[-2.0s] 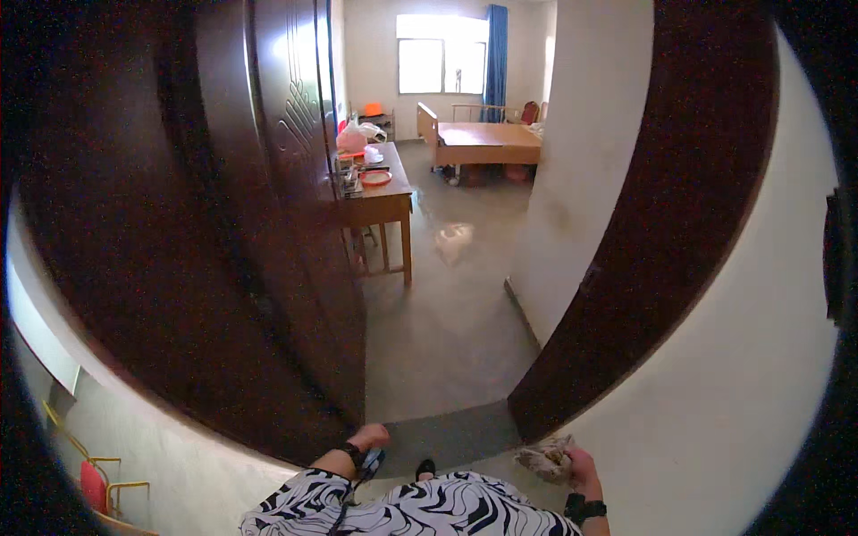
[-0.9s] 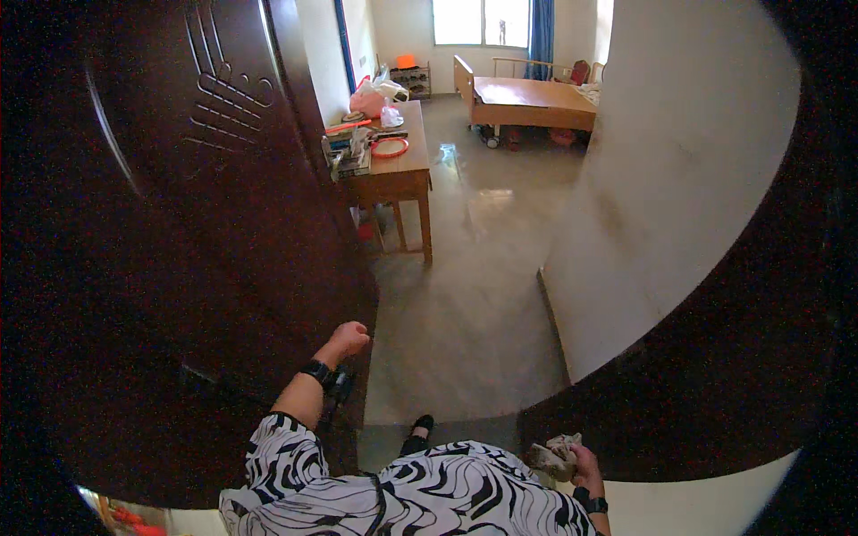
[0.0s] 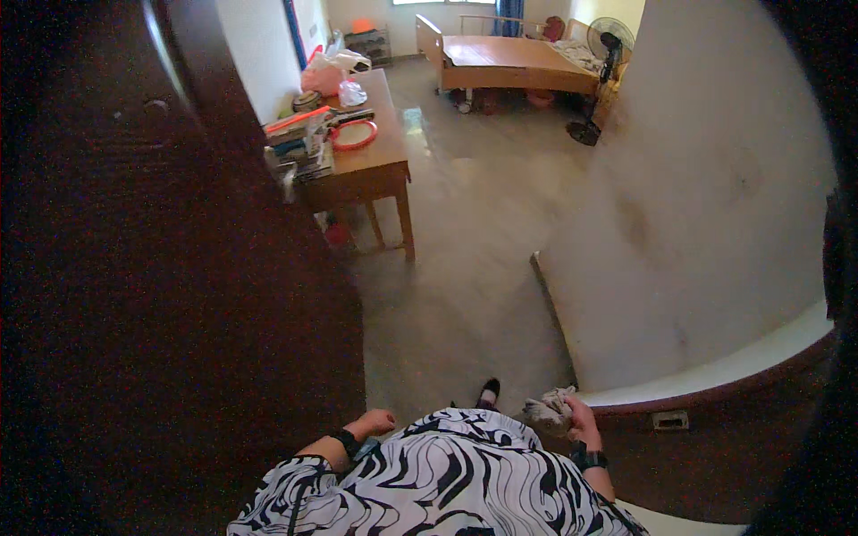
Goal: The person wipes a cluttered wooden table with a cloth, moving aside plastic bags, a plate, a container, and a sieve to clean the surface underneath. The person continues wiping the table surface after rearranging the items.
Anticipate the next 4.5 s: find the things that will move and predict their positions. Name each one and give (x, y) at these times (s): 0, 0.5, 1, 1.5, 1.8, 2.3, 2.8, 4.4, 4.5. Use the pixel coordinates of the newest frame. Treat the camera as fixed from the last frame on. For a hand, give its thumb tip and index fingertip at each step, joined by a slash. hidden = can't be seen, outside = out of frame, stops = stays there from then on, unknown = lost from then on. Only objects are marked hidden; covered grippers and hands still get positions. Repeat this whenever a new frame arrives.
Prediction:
beige wiping cloth: (550, 409) (562, 328) (538, 245) (540, 203) (520, 152) (464, 100) (407, 90) (382, 91) (379, 90)
left hand: (394, 429)/(391, 428) (428, 361)/(425, 361) (419, 239)/(418, 238) (387, 164)/(371, 146) (387, 162)/(364, 150) (392, 157)/(372, 146) (392, 161)/(373, 153) (365, 70)/(361, 55) (362, 68)/(359, 54)
right hand: (557, 413)/(558, 399) (570, 314)/(562, 316) (551, 235)/(547, 237) (543, 195)/(539, 198) (523, 141)/(518, 146) (463, 88)/(460, 93) (411, 91)/(404, 89) (391, 96)/(383, 97) (391, 95)/(383, 96)

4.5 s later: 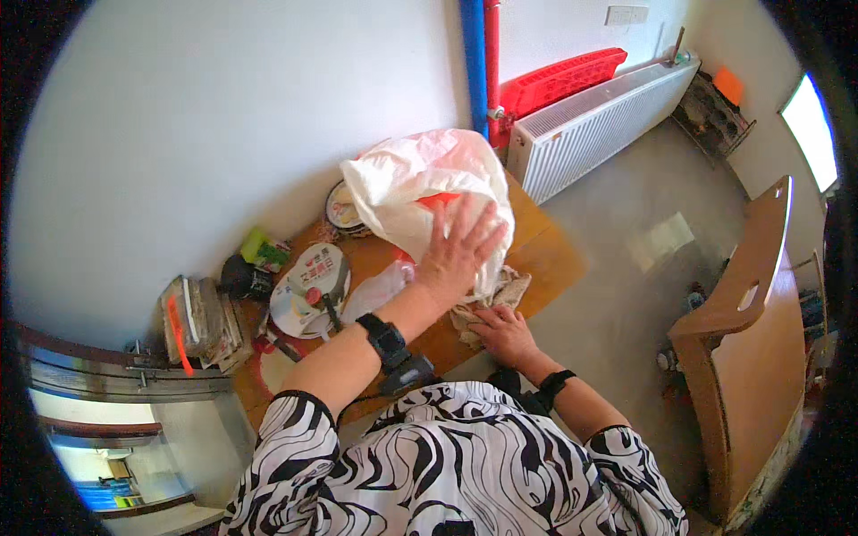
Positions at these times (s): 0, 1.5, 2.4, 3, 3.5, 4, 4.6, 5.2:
beige wiping cloth: (496, 297) (475, 173) (457, 163) (514, 213) (518, 224) (524, 285) (521, 273) (455, 243)
large full white plastic bag: (432, 192) (414, 259) (424, 251) (422, 248) (406, 245) (417, 233) (340, 312) (327, 402)
left hand: (470, 259)/(496, 221) (393, 296)/(390, 289) (421, 277)/(414, 278) (419, 271)/(412, 266) (399, 274)/(402, 266) (370, 215)/(376, 211) (192, 318)/(182, 286) (220, 441)/(232, 427)
right hand: (486, 336)/(474, 322) (482, 199)/(470, 190) (452, 187)/(441, 183) (524, 236)/(513, 230) (509, 251)/(503, 240) (514, 321)/(504, 307) (511, 305)/(500, 292) (455, 277)/(443, 268)

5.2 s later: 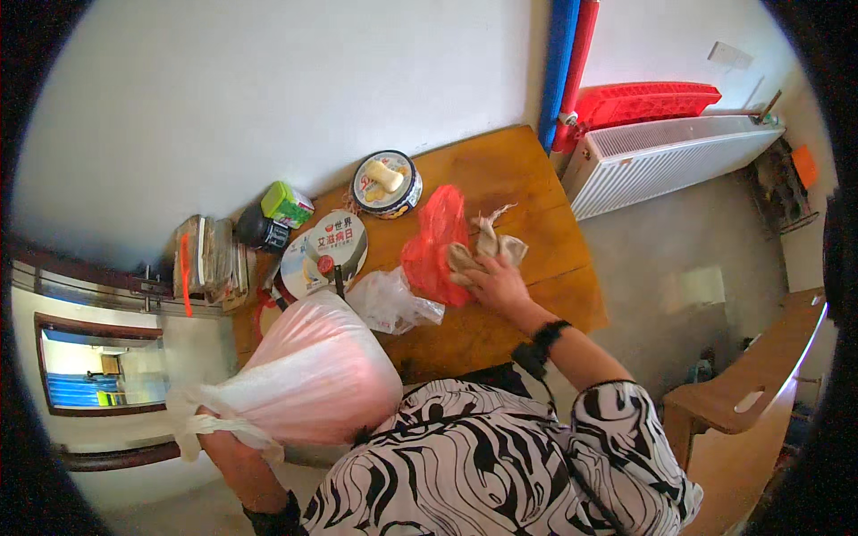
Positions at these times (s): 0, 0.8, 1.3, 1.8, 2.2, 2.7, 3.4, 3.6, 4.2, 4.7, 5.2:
beige wiping cloth: (488, 249) (494, 188) (483, 171) (545, 172) (560, 300) (558, 298) (561, 295) (565, 297) (461, 247) (547, 285) (587, 295)
large full white plastic bag: (308, 378) (347, 366) (345, 359) (342, 360) (358, 296) (490, 154) (510, 167) stops
red plastic bag: (437, 249) (437, 249) (437, 249) (437, 249) (437, 249) (437, 249) (442, 255) (447, 252) (372, 242) (399, 283) (422, 240)
small clear plastic bag: (393, 301) (393, 301) (393, 301) (393, 301) (393, 301) (393, 301) (393, 301) (393, 301) (405, 303) (414, 338) (452, 276)
left hand: (198, 398)/(212, 385) (277, 383)/(290, 370) (273, 368)/(287, 358) (270, 373)/(283, 361) (191, 259)/(210, 239) (418, 76)/(422, 78) (467, 303)/(463, 260) (431, 286)/(427, 266) (368, 298)/(356, 272) (387, 327)/(385, 314) (425, 278)/(421, 267)
right hand: (477, 283)/(468, 271) (468, 206)/(464, 194) (454, 184)/(452, 174) (533, 182)/(538, 172) (541, 333)/(538, 305) (536, 332)/(537, 305) (544, 326)/(544, 300) (548, 325)/(548, 300) (424, 257)/(421, 239) (511, 293)/(516, 288) (563, 309)/(574, 289)

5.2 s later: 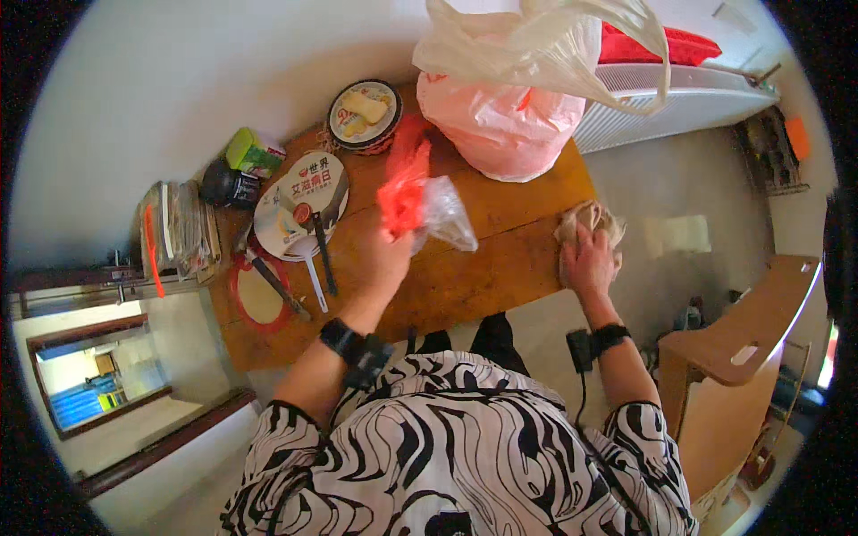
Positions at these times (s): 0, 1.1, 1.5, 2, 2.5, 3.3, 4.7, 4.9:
beige wiping cloth: (590, 230) (422, 242) (438, 259) (418, 226) (389, 261) (388, 230) (457, 271) (459, 268)
red plastic bag: (405, 178) (439, 154) stops
small clear plastic bag: (445, 216) (501, 229) stops
stack of printed hand fans: (300, 205) (292, 217) (303, 210) (300, 219) (295, 215) (299, 211) (313, 252) (313, 252)
red and white string bundle: (327, 139) (327, 139) (327, 139) (327, 139) (327, 139) (327, 139) (350, 242) (351, 256)
left hand: (414, 221)/(407, 208) (338, 291)/(314, 281) (346, 278)/(326, 276) (319, 290)/(317, 296) (317, 283)/(318, 287) (310, 279)/(308, 287) (345, 238)/(347, 227) (352, 161)/(339, 160)
right hand: (565, 245)/(576, 224) (413, 261)/(413, 234) (419, 281)/(422, 248) (407, 235)/(405, 205) (400, 285)/(381, 268) (363, 259)/(360, 246) (442, 301)/(441, 270) (451, 304)/(447, 272)

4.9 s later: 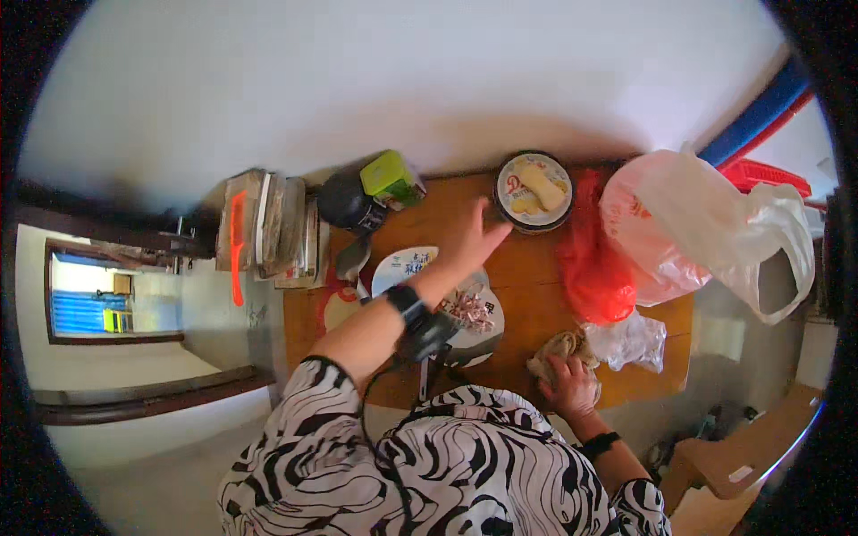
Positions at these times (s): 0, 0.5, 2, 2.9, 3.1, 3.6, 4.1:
beige wiping cloth: (563, 358) (559, 361) (554, 203) (503, 198) (457, 205) (463, 211) (468, 219)
round cookie tin: (532, 190) (543, 195) (540, 333) stops
left hand: (508, 230)/(488, 218) (529, 188)/(506, 195) (501, 340)/(481, 295) (456, 363)/(445, 312) stops
right hand: (544, 387)/(552, 359) (539, 389)/(548, 361) (545, 188)/(548, 174) (489, 212)/(489, 201) (456, 225)/(457, 217) (470, 239)/(468, 228) (462, 251)/(457, 232)

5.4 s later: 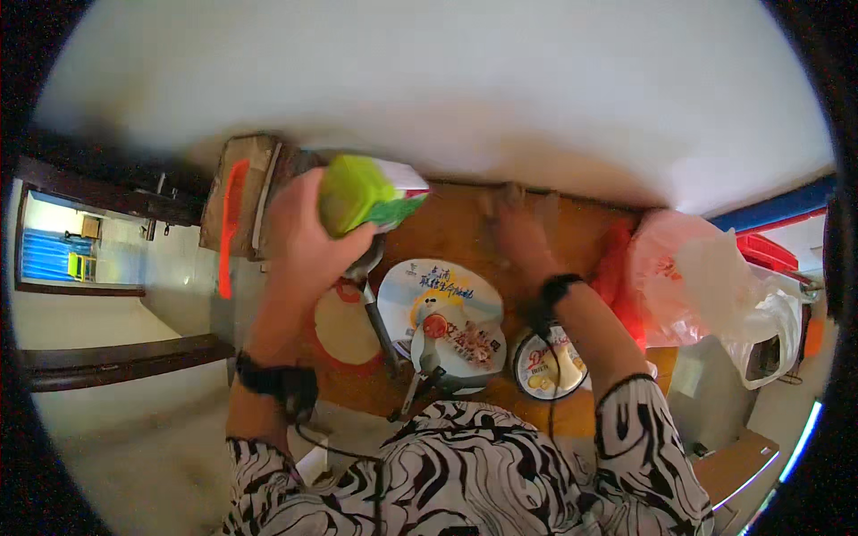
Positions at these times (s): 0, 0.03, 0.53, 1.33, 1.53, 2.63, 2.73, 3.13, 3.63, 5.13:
beige wiping cloth: (517, 212) (513, 211) (482, 204) (518, 238) (569, 212) (563, 423) (556, 413) (547, 350) (544, 323) (474, 425)
stack of printed hand fans: (441, 322) (441, 322) (441, 322) (441, 322) (441, 322) (441, 322) (441, 322) (441, 322) (441, 322) (441, 364)
round cookie tin: (550, 363) (550, 363) (550, 363) (550, 363) (550, 363) (550, 355) (549, 353) (534, 280) (543, 219) (543, 219)
green rectangular tin: (370, 196) (355, 203) (306, 282) (467, 193) (445, 180) (440, 174) stops
left hand: (369, 222)/(337, 175) (350, 234)/(312, 184) (299, 315)/(258, 266) (451, 205)/(458, 169) (429, 193)/(439, 155) (530, 358)/(523, 318) (528, 355)/(521, 314) (513, 286)/(503, 260) (475, 270)/(458, 237) (371, 243)/(334, 190)
right hand: (494, 226)/(491, 199) (487, 218)/(484, 191) (465, 219)/(458, 202) (524, 241)/(520, 223) (552, 222)/(556, 203) (556, 410)/(553, 396) (548, 400)/(547, 385) (539, 327)/(541, 314) (538, 314)/(555, 292) (478, 427)/(492, 404)

